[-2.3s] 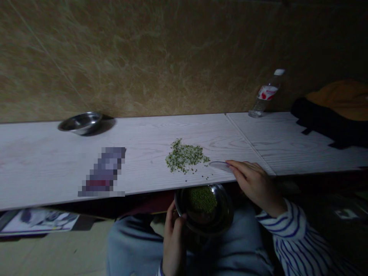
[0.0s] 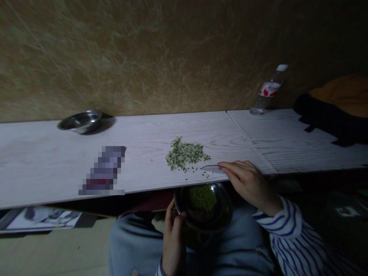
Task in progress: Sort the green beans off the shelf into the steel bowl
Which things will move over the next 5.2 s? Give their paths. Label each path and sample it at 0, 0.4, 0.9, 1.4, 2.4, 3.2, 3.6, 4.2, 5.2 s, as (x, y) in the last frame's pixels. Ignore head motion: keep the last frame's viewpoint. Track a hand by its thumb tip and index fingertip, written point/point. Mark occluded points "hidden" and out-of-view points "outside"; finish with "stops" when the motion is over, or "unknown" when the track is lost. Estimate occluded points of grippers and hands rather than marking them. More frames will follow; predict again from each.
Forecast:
steel bowl with green beans: (203, 208) (201, 207) (200, 206) (200, 206) (205, 203) (199, 203) (197, 203) (196, 203) (194, 204)
clear plastic protractor: (212, 169) (209, 165) (204, 166) (202, 167) (209, 172) (200, 172) (200, 171) (197, 170) (197, 169)
left hand: (180, 208)/(177, 197) (177, 208)/(175, 197) (177, 208)/(173, 197) (178, 208)/(174, 197) (185, 207)/(181, 195) (179, 207)/(174, 195) (176, 207)/(173, 196) (175, 207)/(171, 195) (173, 207)/(169, 196)
right hand: (225, 168)/(216, 166) (220, 166)/(212, 163) (214, 165)/(206, 162) (214, 165)/(206, 164) (222, 175)/(212, 169) (214, 172)/(205, 168) (212, 170)/(204, 165) (208, 169)/(200, 164) (207, 167)/(199, 163)

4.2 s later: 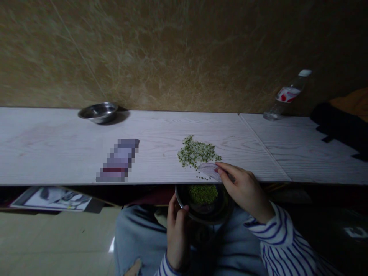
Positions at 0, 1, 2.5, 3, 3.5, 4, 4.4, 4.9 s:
clear plastic protractor: (209, 169) (209, 168) (218, 170) (217, 166) (209, 166) (210, 167) (205, 168) (210, 166)
right hand: (222, 169)/(212, 164) (220, 167)/(211, 162) (229, 170)/(220, 165) (227, 165)/(218, 160) (220, 165)/(210, 160) (220, 165)/(212, 161) (216, 167)/(207, 162) (218, 164)/(211, 159)

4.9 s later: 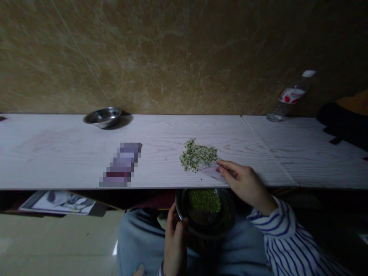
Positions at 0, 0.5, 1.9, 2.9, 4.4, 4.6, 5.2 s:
clear plastic protractor: (212, 170) (210, 168) (204, 171) (208, 172) (212, 169) (208, 169) (204, 168)
right hand: (221, 168)/(214, 162) (218, 166)/(210, 161) (213, 169)/(205, 164) (217, 170)/(210, 165) (218, 166)/(211, 160) (216, 166)/(209, 161) (214, 166)/(205, 162)

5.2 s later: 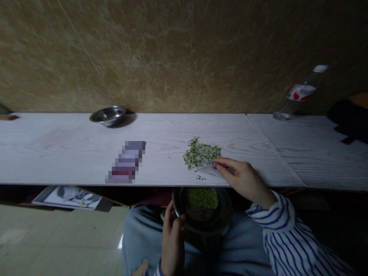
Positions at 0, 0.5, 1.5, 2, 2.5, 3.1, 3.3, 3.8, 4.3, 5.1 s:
steel bowl with green beans: (202, 209) (198, 210) (199, 220) (194, 217) (189, 214) (192, 210) (194, 211) (193, 213) (193, 207) (195, 210)
clear plastic protractor: (208, 167) (207, 171) (215, 180) (224, 163) (206, 138) (215, 131) (220, 128) (218, 131) (199, 128) (194, 138)
left hand: (181, 213)/(175, 199) (176, 214)/(171, 201) (177, 229)/(170, 209) unknown
right hand: (218, 165)/(209, 161) (217, 169)/(207, 165) (228, 181)/(216, 174) (231, 164)/(224, 158) (216, 137)/(211, 132) (222, 134)/(221, 126) (225, 132)/(225, 123) (224, 131)/(221, 125) (204, 126)/(200, 123) (199, 135)/(194, 131)

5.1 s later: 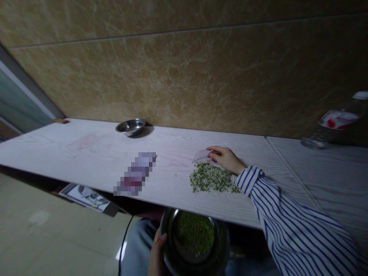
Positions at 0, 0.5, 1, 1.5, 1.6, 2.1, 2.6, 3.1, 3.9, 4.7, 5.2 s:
steel bowl with green beans: (195, 242) (197, 243) (199, 243) (200, 243) (200, 243) (201, 244) (198, 242) (188, 243) (175, 242) (174, 244) (181, 244)
clear plastic protractor: (204, 157) (202, 162) (201, 165) (200, 167) (200, 168) (199, 171) (199, 172) (204, 158) (186, 160) (181, 171) (187, 181)
pile of green beans and rice: (212, 179) (211, 180) (210, 181) (209, 181) (208, 181) (206, 181) (205, 182) (211, 181) (211, 181) (205, 183) (204, 186)
left hand: (164, 224)/(167, 217) (168, 229)/(172, 216) (170, 226)/(171, 216) (169, 225)/(172, 214) (169, 224)/(171, 214) (170, 232)/(173, 218) (168, 228)/(172, 219) (159, 227)/(165, 215) (147, 229)/(155, 216) (147, 232)/(154, 222) (154, 229)/(161, 218)
right hand: (209, 155)/(204, 150) (209, 159)/(203, 155) (207, 163)/(203, 160) (207, 165)/(201, 162) (206, 165)/(200, 162) (206, 168)/(199, 165) (205, 170)/(199, 167) (207, 158)/(208, 152) (189, 158)/(188, 154) (188, 169)/(183, 164) (194, 174)/(186, 173)

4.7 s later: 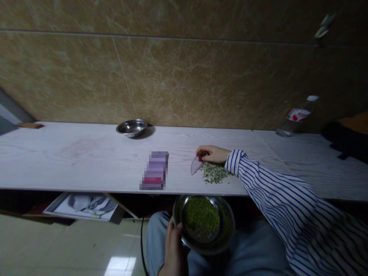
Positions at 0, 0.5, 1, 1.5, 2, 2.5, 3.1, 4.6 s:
steel bowl with green beans: (204, 223) (210, 221) (209, 219) (208, 220) (206, 217) (209, 218) (212, 219) (213, 218)
clear plastic protractor: (196, 164) (205, 171) (215, 169) (207, 179) (216, 176) (225, 178) (243, 182) (236, 188)
pile of green beans and rice: (214, 172) (216, 174) (217, 170) (224, 167) stops
left hand: (180, 219)/(179, 212) (186, 215)/(185, 207) (184, 215)/(186, 207) (189, 219)/(189, 212) (192, 222)/(188, 215) (186, 215)/(189, 206) (188, 214)/(190, 206) (190, 214)/(190, 205)
right hand: (202, 161)/(197, 158) (210, 165)/(203, 164) (226, 169)/(219, 163) (215, 183)/(209, 175) (225, 181)/(218, 172) (236, 183)/(229, 174) (256, 189)/(248, 181) (249, 194)/(240, 187)

